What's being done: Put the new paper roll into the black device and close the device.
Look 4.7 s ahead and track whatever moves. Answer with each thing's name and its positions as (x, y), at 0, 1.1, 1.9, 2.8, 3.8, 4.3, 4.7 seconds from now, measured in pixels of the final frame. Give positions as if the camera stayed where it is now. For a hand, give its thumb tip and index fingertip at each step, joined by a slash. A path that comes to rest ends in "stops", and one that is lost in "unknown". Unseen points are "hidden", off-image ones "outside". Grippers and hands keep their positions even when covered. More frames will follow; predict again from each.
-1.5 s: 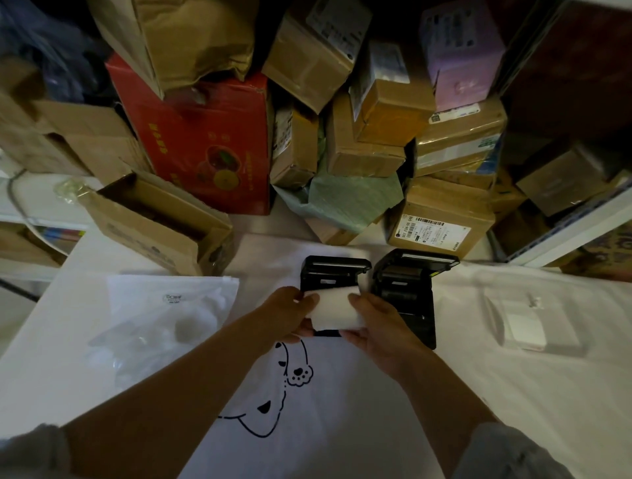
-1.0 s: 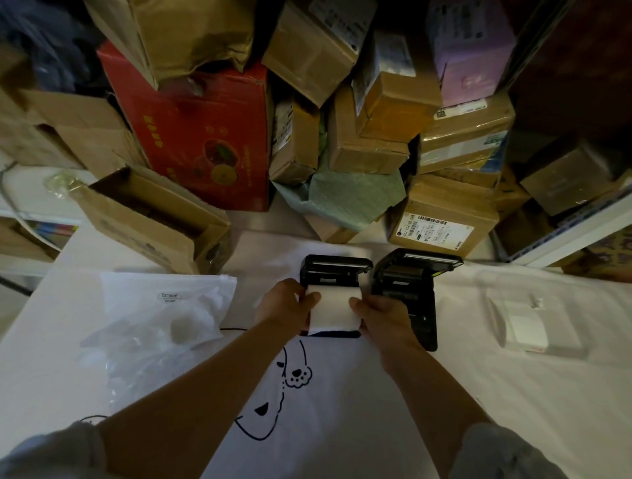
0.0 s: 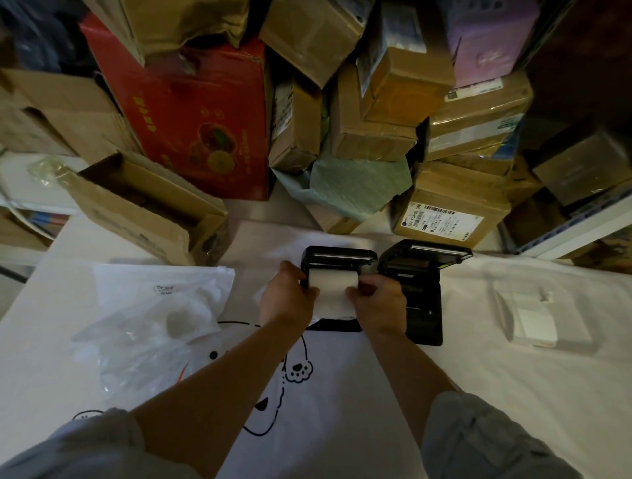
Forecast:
frosted white plastic zip bag: (163, 306) (176, 305) (150, 313) (139, 330) (116, 338) (152, 338) (141, 390)
clear plastic wrapper with red strip: (136, 360) (136, 360) (136, 360) (158, 417) hidden hidden hidden
small open cardboard box: (148, 210) (148, 210) (148, 210) (148, 210) (93, 207) (96, 230) (96, 230)
left hand: (315, 285)/(304, 276) (139, 296)/(152, 275) (111, 324)/(122, 311) (109, 347)/(124, 333) (130, 241)/(118, 238) (157, 279)/(161, 306) (165, 326)/(158, 325)
right hand: (348, 286)/(355, 277) (195, 299)/(198, 317) (203, 315)/(210, 301) (190, 351)/(187, 334) (156, 196)/(172, 208) (183, 327)/(192, 315) (165, 339)/(168, 334)

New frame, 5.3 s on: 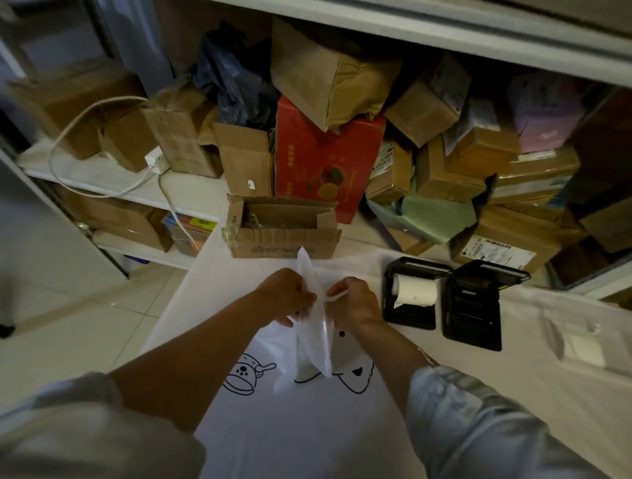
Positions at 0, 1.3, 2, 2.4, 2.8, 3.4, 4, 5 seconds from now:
frosted white plastic zip bag: (301, 331) (311, 323) (314, 318) (299, 326) (296, 324) (305, 317) (300, 314) (308, 317)
left hand: (314, 295)/(309, 299) (353, 280)/(352, 277) (298, 276)/(300, 276) (304, 284)/(298, 283) (309, 275)/(308, 270) (303, 285)/(309, 274) (266, 254)/(283, 251) (311, 256)/(302, 254)
right hand: (324, 300)/(326, 290) (342, 284)/(341, 283) (347, 282)/(360, 250) (320, 278)/(310, 272) (324, 284)/(318, 282) (338, 283)/(342, 275) (347, 290)/(348, 295) (316, 269)/(323, 260)

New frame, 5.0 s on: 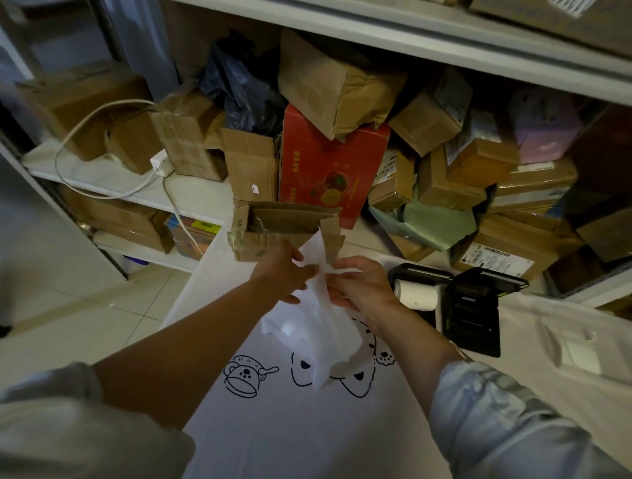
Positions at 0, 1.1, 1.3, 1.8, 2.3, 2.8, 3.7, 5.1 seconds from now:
frosted white plastic zip bag: (314, 321) (316, 313) (316, 316) (319, 306) (308, 290) (321, 290) (325, 306) (306, 311)
left hand: (317, 261)/(307, 259) (339, 251)/(332, 213) (347, 261)/(349, 259) (293, 270)/(295, 265) (325, 243)/(325, 248) (307, 252)/(316, 256) (317, 293)/(311, 298) (290, 283)/(296, 286)
right hand: (322, 274)/(328, 266) (346, 273)/(337, 274) (341, 269)/(344, 268) (380, 255)/(376, 254) (330, 235)/(339, 240) (364, 278)/(367, 275) (353, 295)/(352, 286) (309, 305)/(315, 295)

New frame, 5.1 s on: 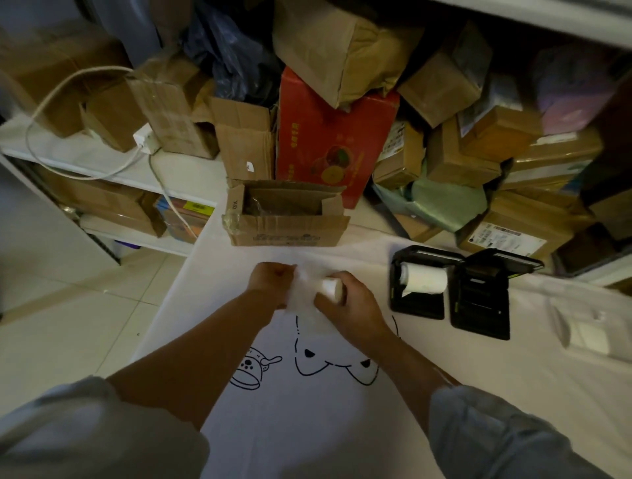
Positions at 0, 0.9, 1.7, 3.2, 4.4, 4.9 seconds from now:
white paper roll with red print: (330, 290) (393, 281) outside outside outside outside
frosted white plastic zip bag: (309, 298) (289, 291) (289, 291) hidden hidden hidden
left hand: (291, 269)/(298, 272) (384, 249)/(389, 256) outside outside outside outside
right hand: (313, 294)/(320, 282) (382, 289)/(396, 269) (626, 317)/outside outside outside outside

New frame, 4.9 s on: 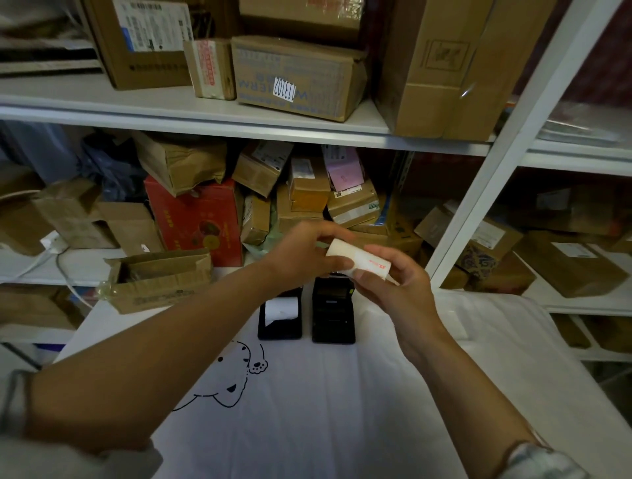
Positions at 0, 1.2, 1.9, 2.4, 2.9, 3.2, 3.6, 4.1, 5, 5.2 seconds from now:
white paper roll with red print: (358, 260) (354, 260) (352, 265) (352, 254) (352, 256) (352, 256) (353, 262) (349, 266) (350, 268) (359, 273)
left hand: (348, 261)/(357, 239) (351, 260)/(361, 239) (348, 243)/(362, 239) (348, 237)/(360, 230) (344, 234)/(356, 230) (345, 234)/(357, 228) (350, 230)/(355, 230) (348, 234)/(350, 234) (352, 231)/(347, 245) (361, 268)/(364, 245)
right hand: (354, 267)/(365, 242) (351, 269)/(362, 250) (351, 258)/(358, 254) (354, 252)/(359, 245) (361, 256)/(365, 231) (363, 253)/(364, 239) (367, 254)/(370, 248) (364, 258)/(375, 226) (365, 258)/(368, 253) (385, 257)/(386, 256)

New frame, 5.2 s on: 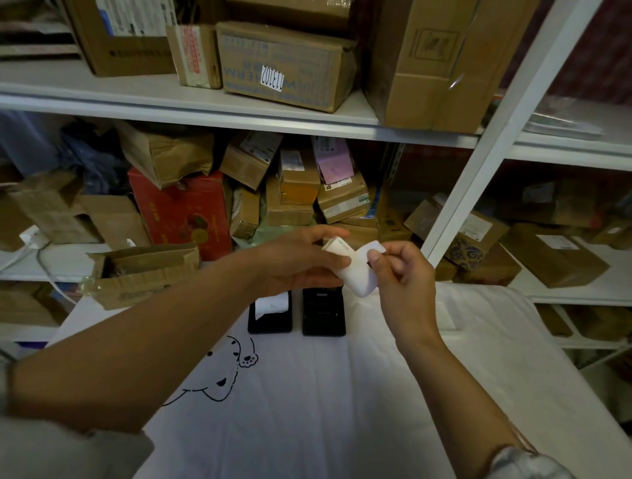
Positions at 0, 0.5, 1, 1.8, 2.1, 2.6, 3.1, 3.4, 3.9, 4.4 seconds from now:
white paper roll with red print: (348, 265) (356, 266) (353, 298) (314, 286) (335, 300) (338, 301) (334, 300) (333, 298) (333, 296) (331, 303)
left hand: (349, 259)/(353, 237) (355, 251)/(352, 246) (346, 271)/(357, 277) (309, 269)/(332, 277) (322, 287)/(334, 292) (333, 287)/(343, 286) (331, 282)/(342, 285) (335, 284)/(345, 282) (338, 283)/(350, 281) (338, 303)/(340, 285)
right hand: (373, 249)/(375, 247) (391, 248)/(392, 247) (363, 297)/(369, 274) (301, 294)/(312, 283) (353, 289)/(357, 291) (355, 300)/(359, 293) (355, 297)/(358, 287) (346, 299)/(359, 283) (334, 298)/(358, 279) (364, 297)/(360, 295)

